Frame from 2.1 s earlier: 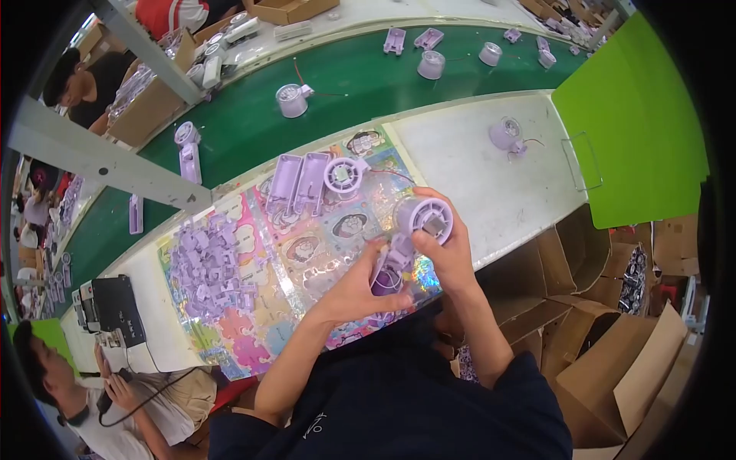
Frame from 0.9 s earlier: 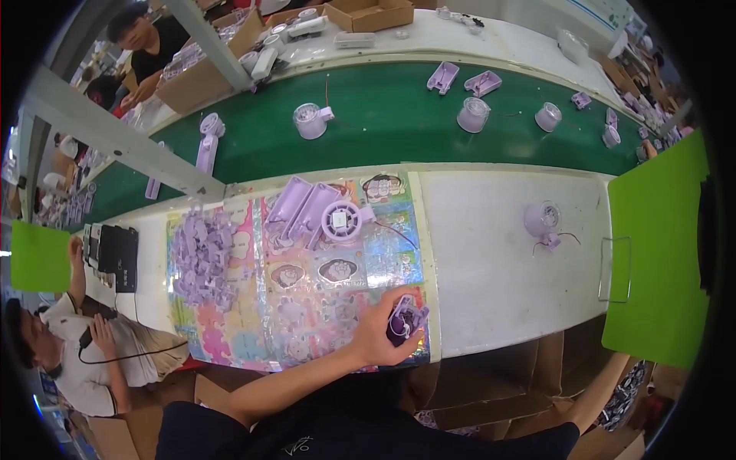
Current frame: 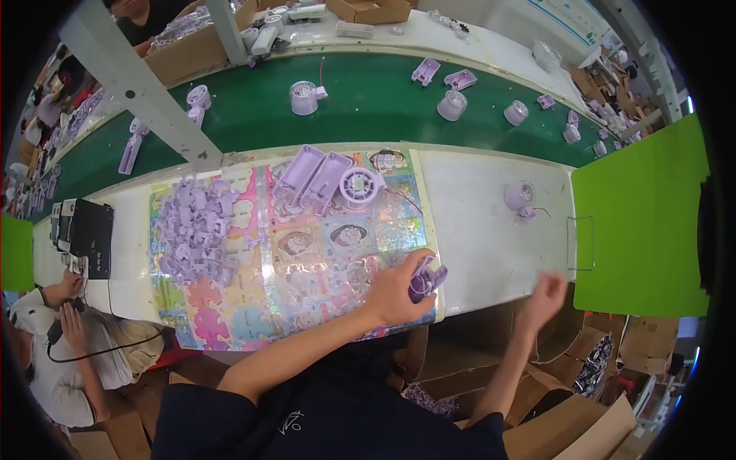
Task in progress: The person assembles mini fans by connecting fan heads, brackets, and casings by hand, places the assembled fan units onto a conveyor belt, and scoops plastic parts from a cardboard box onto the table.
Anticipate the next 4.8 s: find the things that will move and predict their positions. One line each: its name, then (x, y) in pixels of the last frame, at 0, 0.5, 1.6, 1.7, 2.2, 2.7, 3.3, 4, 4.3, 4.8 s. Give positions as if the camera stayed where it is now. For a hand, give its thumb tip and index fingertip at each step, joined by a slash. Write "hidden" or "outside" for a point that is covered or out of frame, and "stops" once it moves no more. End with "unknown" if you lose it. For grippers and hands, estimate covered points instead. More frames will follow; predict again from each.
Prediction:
purple fan handle casing: (424, 279) (314, 279) (265, 278) (262, 278) (264, 266) (245, 280) (245, 280) (245, 280) (272, 280) (301, 279)
purple round fan head: (360, 185) (355, 188) (397, 185) (397, 185) (380, 226) (211, 299) (261, 293) (270, 326) (299, 285) (370, 283)
small purple plastic bracket: hidden hidden hidden hidden hidden (257, 239) (284, 262) (296, 304) (307, 251) (353, 284)
left hand: (431, 295)/(428, 254) (338, 294)/(338, 248) (309, 292)/(301, 246) (307, 290)/(297, 245) (315, 276)/(292, 231) (226, 296)/(207, 272) (281, 300)/(265, 263) (294, 349)/(275, 293) (316, 315)/(286, 253) (308, 290)/(300, 244)
right hand: (541, 274)/(544, 277) (352, 206)/(359, 164) (328, 226)/(318, 207) (340, 216)/(332, 193) (369, 240)/(381, 199) (267, 246)/(253, 228) (284, 273)/(270, 250) (300, 308)/(290, 290) (303, 324)/(328, 268) (363, 298)/(377, 252)

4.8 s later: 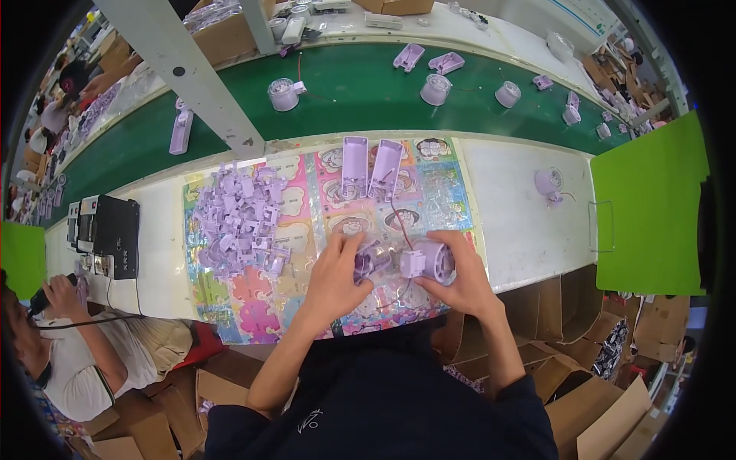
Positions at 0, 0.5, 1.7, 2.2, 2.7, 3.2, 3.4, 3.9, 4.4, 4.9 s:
purple fan handle casing: (368, 261) (369, 278) (364, 271) (362, 270) (369, 275) (328, 201) (317, 130) (312, 109) (285, 92) (285, 92)
purple round fan head: (430, 262) (421, 266) (415, 266) (421, 250) (426, 250) (362, 161) (337, 82) (318, 71) (293, 52) (293, 52)
purple round fan head: (283, 94) (283, 94) (283, 94) (283, 94) (283, 94) (283, 94) (283, 94) (283, 94) (283, 94) (212, 100)
purple round fan head: (435, 90) (435, 90) (435, 90) (435, 90) (435, 90) (435, 90) (435, 90) (435, 90) (394, 82) (438, 185)
small purple plastic bracket: (411, 264) (390, 273) (384, 267) (389, 265) (393, 269) (340, 190) (324, 109) (315, 91) (290, 72) (290, 72)
left hand: (362, 274)/(355, 228) (377, 295)/(378, 251) (379, 281)/(375, 253) (386, 288)/(384, 247) (395, 299)/(391, 252) (346, 194)/(343, 178) (328, 112)/(322, 112) (308, 89)/(299, 92) (175, 123)/(175, 116) (221, 128)/(209, 108)
right hand: (419, 278)/(433, 233) (427, 284)/(410, 244) (431, 270)/(404, 243) (432, 258)/(402, 227) (440, 264)/(408, 230) (413, 213)/(437, 171) (404, 230)/(423, 195) (417, 173)/(422, 153) (397, 115)/(403, 82) (429, 171)/(432, 142)

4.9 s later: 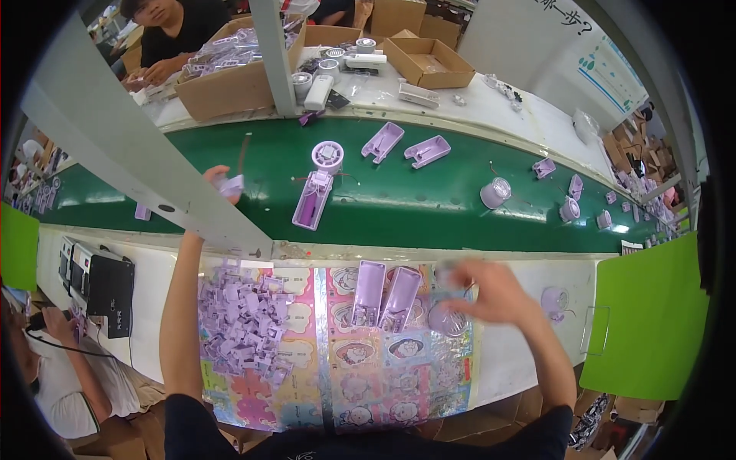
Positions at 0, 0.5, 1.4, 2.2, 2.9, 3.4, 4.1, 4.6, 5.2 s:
purple fan handle casing: (368, 292) (368, 292) (368, 292) (368, 292) (368, 292) (368, 292) (368, 292) (368, 292) (362, 306)
purple round fan head: (227, 186) (310, 396) (369, 382) (366, 358) (372, 376) (355, 365) (355, 383) (416, 410) (429, 392)
purple round fan head: (496, 193) (496, 193) (496, 193) (526, 281) (531, 288) stops
purple fan handle casing: (382, 141) (375, 146) (477, 274) (482, 277) stops
purple fan handle casing: (427, 151) (412, 132) (495, 289) (500, 284) stops
small purple plastic bracket: hidden hidden hidden hidden (289, 316) (386, 378) (383, 387) (424, 394) (413, 385)
left hand: (236, 198)/(225, 172) (331, 404)/(299, 381) (378, 393)/(382, 367) (374, 378)/(383, 364) (380, 383)/(380, 360) (365, 369)/(361, 338) (369, 374)/(370, 365) (366, 316)/(385, 303) (344, 304)/(366, 283)
right hand: (447, 304)/(456, 272) (376, 145)/(388, 128) (496, 270)/(494, 264) (526, 286)/(534, 259) (293, 321)/(294, 304) (393, 359)/(386, 348) (376, 384)/(379, 364) (420, 375)/(416, 366) (411, 396)/(423, 371)

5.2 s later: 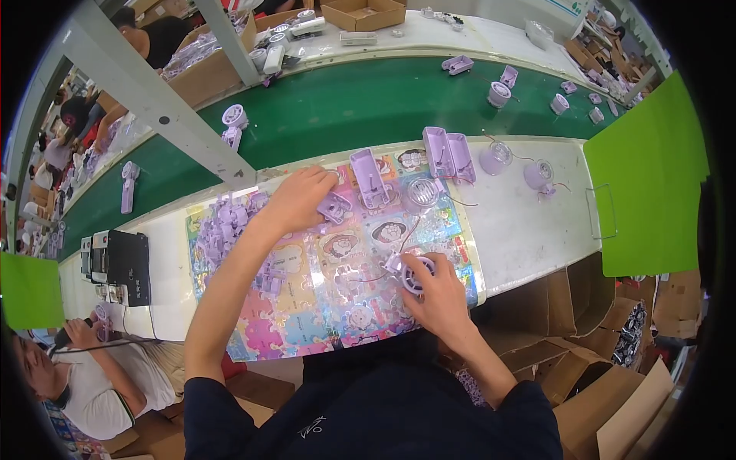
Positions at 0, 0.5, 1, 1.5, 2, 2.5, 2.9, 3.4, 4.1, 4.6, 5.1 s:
purple fan handle casing: (332, 206) (352, 244) (352, 244) (342, 249) (302, 149) (302, 132) (254, 136) stops
purple round fan head: (417, 274) (413, 245) (404, 245) (390, 238) (329, 104) (303, 95) (254, 105) stops
purple round fan head: (421, 192) (421, 192) (421, 192) (421, 192) (421, 192) (421, 192) (421, 192) (423, 200) (384, 268) (380, 274) (434, 280)
small purple plastic bracket: (394, 264) (379, 242) (373, 242) (364, 246) (315, 129) (302, 112) (255, 121) stops
small purple plastic bracket: hidden hidden hidden hidden hidden hidden hidden (381, 271) (414, 256) (404, 261) (427, 254)
left hand: (320, 212)/(333, 186) (352, 264)/(359, 222) (365, 262)/(359, 230) (357, 258)/(361, 239) (316, 137)/(309, 128) (303, 117)/(296, 121) (353, 127)/(349, 104) (416, 190)/(426, 183) (371, 230)/(391, 238) (394, 263)/(393, 260) (366, 191)/(383, 172)
right hand: (407, 292)/(408, 257) (409, 266)/(397, 231) (416, 262)/(384, 237) (404, 251)/(370, 235) (340, 254)/(333, 224) (326, 260)/(320, 243) (323, 257)/(320, 245) (379, 279)/(384, 265) (416, 267)/(414, 236) (402, 268)/(404, 250) (429, 243)/(425, 237)

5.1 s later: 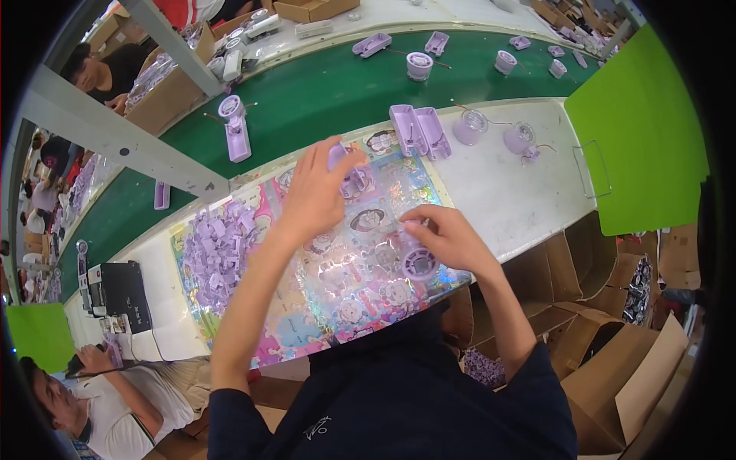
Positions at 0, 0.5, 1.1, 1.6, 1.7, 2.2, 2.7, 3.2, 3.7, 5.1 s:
purple fan handle casing: (348, 171) (351, 220) (352, 245) (353, 230) (351, 231) (284, 137) (263, 142) hidden hidden (221, 154)
purple round fan head: (420, 263) (418, 242) (395, 241) (395, 228) (392, 228) (296, 95) (260, 108) (225, 125) stops
purple fan handle casing: (371, 45) (371, 45) (371, 45) (371, 45) (371, 45) (371, 45) (371, 45) (364, 26) (356, 39) (368, 20)
purple fan handle casing: (436, 44) (436, 44) (436, 44) (436, 44) (436, 44) (436, 44) (436, 44) (436, 44) (436, 44) (389, 9)
small purple plastic bracket: (409, 237) (398, 230) (362, 248) (368, 230) (365, 230) (288, 115) (261, 121) hidden hidden (222, 141)
left hand: (336, 182)/(351, 159) (349, 239)/(354, 200) (360, 269)/(363, 224) (368, 248)/(369, 219) (365, 244)/(366, 216) (289, 122)/(285, 126) (261, 124)/(245, 124) (338, 58)/(330, 52) (344, 51)/(331, 54) (363, 36)/(350, 37)
right hand: (410, 226)/(406, 219) (412, 256)/(415, 220) (404, 258)/(374, 239) (404, 248)/(378, 229) (401, 245)/(374, 227) (410, 208)/(415, 190) (315, 183)/(312, 175) (306, 198)/(303, 191) (305, 202)/(303, 195) (306, 205)/(304, 198)

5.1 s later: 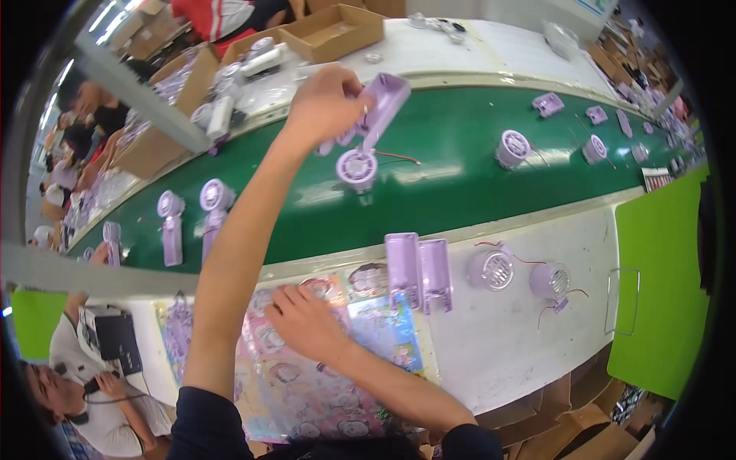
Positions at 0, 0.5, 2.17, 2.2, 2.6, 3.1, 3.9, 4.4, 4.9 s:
purple fan handle casing: (336, 138) hidden (240, 393) (240, 393) (240, 393) (240, 393) (240, 393) (240, 393) (252, 385)
purple fan handle casing: (383, 107) (320, 321) (287, 370) stops
purple round fan head: (357, 169) (357, 169) (319, 294) (316, 320) (325, 428) (324, 434) (301, 421) (368, 412) (383, 398)
small purple plastic bracket: hidden hidden (397, 385) (404, 389) (358, 419) (360, 417) (318, 419) (364, 390) (368, 380)
left hand: (369, 102)/(353, 101) (318, 317)/(302, 306) (325, 317)/(328, 267) (319, 340)/(325, 295) (318, 432)/(345, 418) (318, 442)/(340, 427) (307, 415)/(308, 406) (274, 357)/(274, 338) (280, 357)/(281, 331)
right hand: (279, 322)/(277, 315) (250, 377)/(230, 360) (387, 393)/(410, 369) (388, 399)/(412, 373) (359, 428)/(350, 409) (352, 426)/(347, 403) (319, 426)/(319, 408) (362, 385)/(359, 375) (366, 408)/(382, 384)

